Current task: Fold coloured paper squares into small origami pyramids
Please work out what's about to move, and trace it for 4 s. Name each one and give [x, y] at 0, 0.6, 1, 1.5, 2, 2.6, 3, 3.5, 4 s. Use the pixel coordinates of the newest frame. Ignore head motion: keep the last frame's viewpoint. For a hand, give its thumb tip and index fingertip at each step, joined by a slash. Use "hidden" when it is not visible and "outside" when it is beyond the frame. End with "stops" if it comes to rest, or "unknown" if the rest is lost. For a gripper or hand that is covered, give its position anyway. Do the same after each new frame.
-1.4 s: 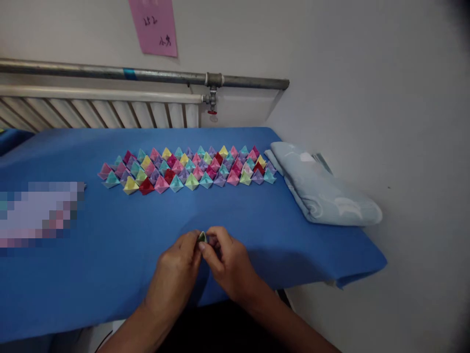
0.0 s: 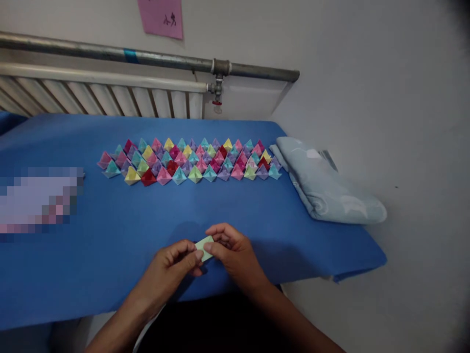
light green folded origami paper: [204, 248] [193, 256] [197, 252] stops
left hand: [204, 249]/[203, 259] [184, 251]/[192, 248] [187, 256]/[201, 250] [192, 261]/[198, 251] [188, 261]/[195, 254] [191, 254]/[194, 251] [190, 253]/[193, 253] [192, 244]/[190, 255] [191, 245]/[185, 253]
right hand: [207, 245]/[206, 235] [199, 246]/[191, 247] [202, 247]/[197, 246] [200, 262]/[196, 252] [204, 256]/[199, 255] [204, 247]/[203, 252] stops

